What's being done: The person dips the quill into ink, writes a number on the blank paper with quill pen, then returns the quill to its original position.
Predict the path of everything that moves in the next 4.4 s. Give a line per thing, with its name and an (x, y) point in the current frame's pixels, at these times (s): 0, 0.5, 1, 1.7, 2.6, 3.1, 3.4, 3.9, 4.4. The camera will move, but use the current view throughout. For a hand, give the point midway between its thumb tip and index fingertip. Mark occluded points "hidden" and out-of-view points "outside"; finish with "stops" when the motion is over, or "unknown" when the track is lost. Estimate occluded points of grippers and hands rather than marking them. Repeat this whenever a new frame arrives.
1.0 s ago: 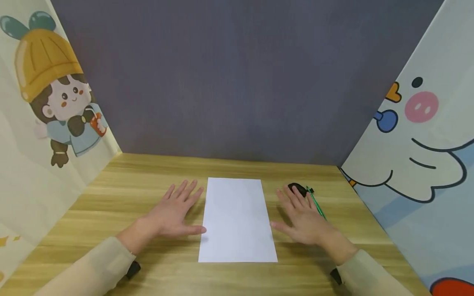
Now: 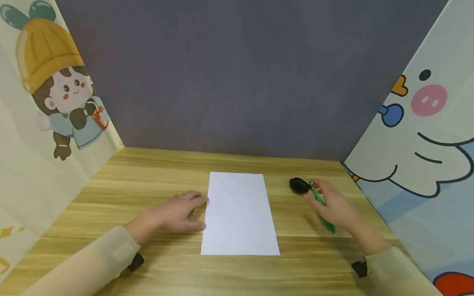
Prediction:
green feather quill pen: (322, 206) (322, 206) (322, 206) (322, 206) (327, 205) (329, 205) (329, 206) (331, 193) (343, 172)
right hand: (311, 189) (333, 187) (331, 190) (321, 195) (320, 194) (324, 196) (325, 197) (324, 189) (327, 182)

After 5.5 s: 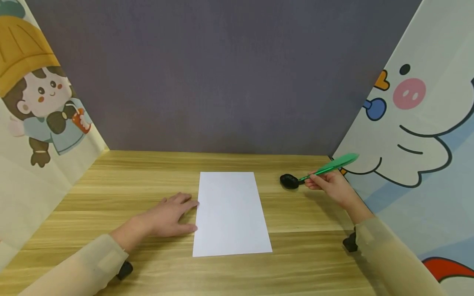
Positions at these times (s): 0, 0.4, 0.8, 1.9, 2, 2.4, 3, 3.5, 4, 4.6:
green feather quill pen: (329, 168) (326, 168) (322, 167) (320, 167) (320, 167) (314, 165) (297, 165) (282, 163) (270, 162) (261, 162)
right hand: (313, 176) (311, 176) (307, 176) (305, 176) (306, 176) (298, 174) (282, 174) (268, 173) (257, 171) (249, 171)

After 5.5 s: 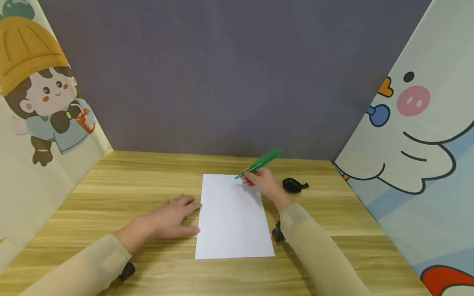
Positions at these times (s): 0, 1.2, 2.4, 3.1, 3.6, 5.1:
green feather quill pen: (258, 164) (255, 165) (253, 166) (253, 165) (252, 165) (248, 167)
right hand: (246, 173) (244, 175) (243, 176) (243, 176) (242, 177) (237, 179)

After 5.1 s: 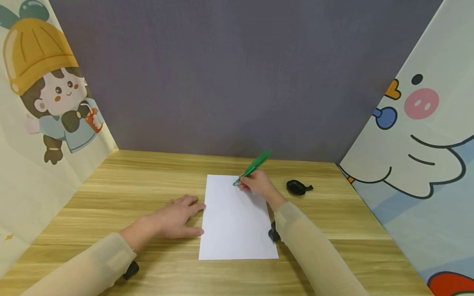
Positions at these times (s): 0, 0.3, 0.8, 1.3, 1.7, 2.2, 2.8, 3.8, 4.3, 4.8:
green feather quill pen: (252, 168) (251, 168) (249, 170) (248, 170) (246, 171) (245, 172) (244, 173) (243, 175) (241, 178) (241, 179)
right hand: (241, 180) (241, 181) (239, 182) (238, 184) (236, 185) (235, 187) (233, 189) (232, 192) (231, 194) (231, 196)

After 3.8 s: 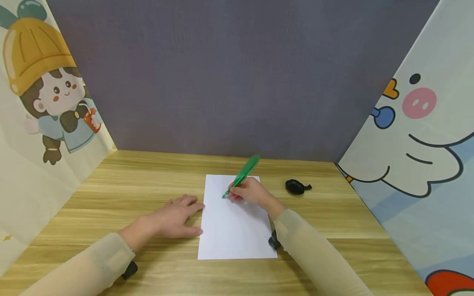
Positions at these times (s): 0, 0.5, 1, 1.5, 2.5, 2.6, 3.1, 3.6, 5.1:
green feather quill pen: (241, 175) (240, 178) (240, 179) (239, 181) (238, 184) (238, 184) (238, 187) (238, 190) (240, 197)
right hand: (231, 192) (230, 194) (230, 196) (230, 197) (229, 202) (229, 202) (229, 205) (229, 208) (233, 217)

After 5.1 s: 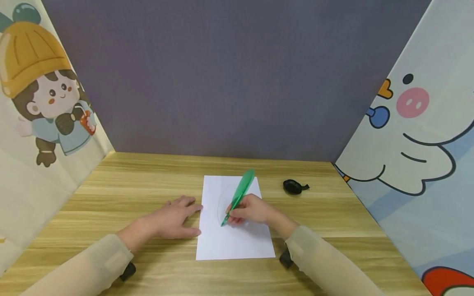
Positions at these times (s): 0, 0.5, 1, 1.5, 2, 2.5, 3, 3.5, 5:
green feather quill pen: (238, 197) (240, 199) (243, 202) (247, 203) (251, 203) (256, 203) (259, 202) (261, 201) (265, 196)
right hand: (231, 217) (233, 220) (236, 223) (240, 224) unknown

